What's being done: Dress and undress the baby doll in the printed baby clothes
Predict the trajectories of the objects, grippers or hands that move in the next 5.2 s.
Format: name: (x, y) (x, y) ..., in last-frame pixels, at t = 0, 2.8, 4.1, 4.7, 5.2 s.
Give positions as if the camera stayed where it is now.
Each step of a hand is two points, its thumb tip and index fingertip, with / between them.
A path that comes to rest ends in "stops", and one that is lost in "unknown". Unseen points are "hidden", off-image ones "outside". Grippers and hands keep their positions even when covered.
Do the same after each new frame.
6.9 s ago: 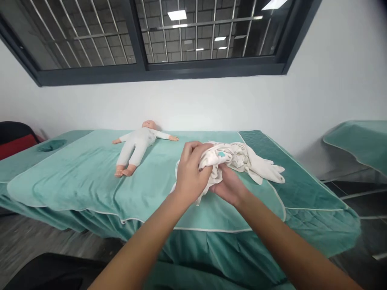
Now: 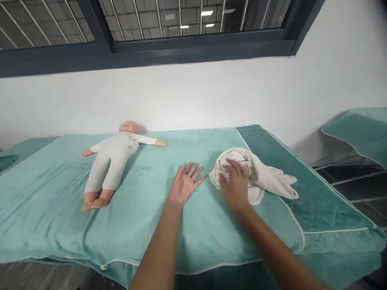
white printed baby shirt: (237, 168) (171, 166) (170, 170) (196, 170) (194, 185)
left hand: (182, 165)/(192, 163) (150, 135)/(159, 142) (137, 146)/(149, 149) (150, 155)/(155, 166) (170, 162)/(172, 159)
right hand: (222, 174)/(221, 167) (255, 174)/(253, 159) (181, 166)/(188, 164) (247, 148)/(244, 144) (214, 164)/(209, 159)

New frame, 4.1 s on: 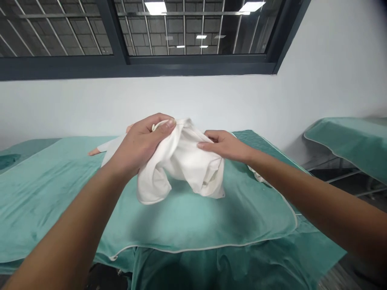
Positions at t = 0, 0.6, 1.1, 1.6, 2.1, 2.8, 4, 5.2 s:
white printed baby shirt: (181, 160) (201, 162) (197, 180) (197, 178) (195, 167) (196, 165) (197, 164) (200, 164)
left hand: (176, 123)/(176, 130) (174, 138)/(174, 151) (178, 156)/(179, 155) (187, 165)/(181, 157) (187, 154)/(181, 149) (190, 154)/(184, 149) (183, 178)/(182, 185) (182, 176)/(181, 184)
right hand: (198, 147)/(201, 149) (245, 139)/(242, 138) (217, 158)/(212, 155) (208, 163)/(211, 154) (201, 152)/(205, 146) (200, 151)/(205, 146) (230, 155)/(231, 153) (224, 152)/(223, 150)

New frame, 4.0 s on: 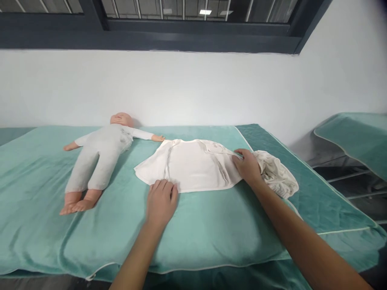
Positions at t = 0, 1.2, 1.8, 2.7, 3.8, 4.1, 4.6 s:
left hand: (175, 186)/(174, 194) (174, 183)/(172, 192) (174, 182)/(171, 193) (147, 173)/(140, 173) (142, 169)/(141, 162) (138, 169)/(138, 160) (138, 169)/(140, 163)
right hand: (234, 156)/(234, 154) (226, 153)/(225, 149) (225, 147)/(225, 148) (208, 160)/(208, 150) (171, 156)/(174, 148) (168, 155)/(170, 147) (166, 163)/(169, 151)

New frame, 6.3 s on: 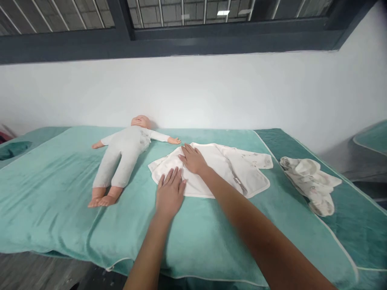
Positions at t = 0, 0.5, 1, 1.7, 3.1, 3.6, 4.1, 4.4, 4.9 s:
baby doll: (127, 147) (127, 147) (127, 147) (127, 147) (127, 147) (127, 147) (129, 151) (166, 144) (216, 162)
left hand: (184, 182)/(183, 170) (181, 191)/(182, 192) (178, 189)/(177, 197) (178, 189)/(176, 195) (155, 183)/(158, 183) (113, 154)/(113, 152) (118, 143)/(125, 148) (150, 135)/(157, 137) unknown
right hand: (180, 155)/(181, 147) (205, 162)/(212, 153) (202, 178)/(204, 165) (210, 156)/(214, 150) (213, 165)/(220, 157) (154, 138)/(161, 130) (134, 125)/(139, 127) (165, 112)/(173, 115) (214, 131)/(218, 129)

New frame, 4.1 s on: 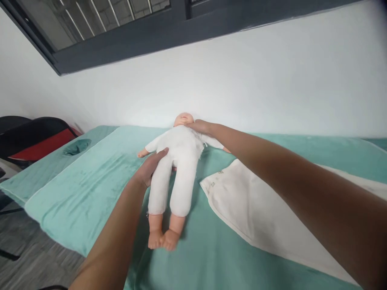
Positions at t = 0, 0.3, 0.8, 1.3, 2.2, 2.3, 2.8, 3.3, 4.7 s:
baby doll: (178, 157) (236, 157) (316, 192) (334, 202) (354, 205) (354, 205) (356, 206) (332, 197) (384, 224)
white printed baby shirt: (278, 213) (278, 213) (278, 213) (260, 202) (260, 199) (260, 200) (261, 204) (257, 197) (311, 186)
left hand: (171, 148)/(175, 154) (231, 147)/(229, 147) unknown
right hand: (184, 124)/(187, 127) (234, 108)/(237, 112) (321, 140)/(317, 135) (249, 173)/(246, 163) (255, 172)/(255, 164) (255, 173)/(254, 164) (259, 165)/(256, 158) (382, 172)/(361, 171) (350, 190)/(324, 163)

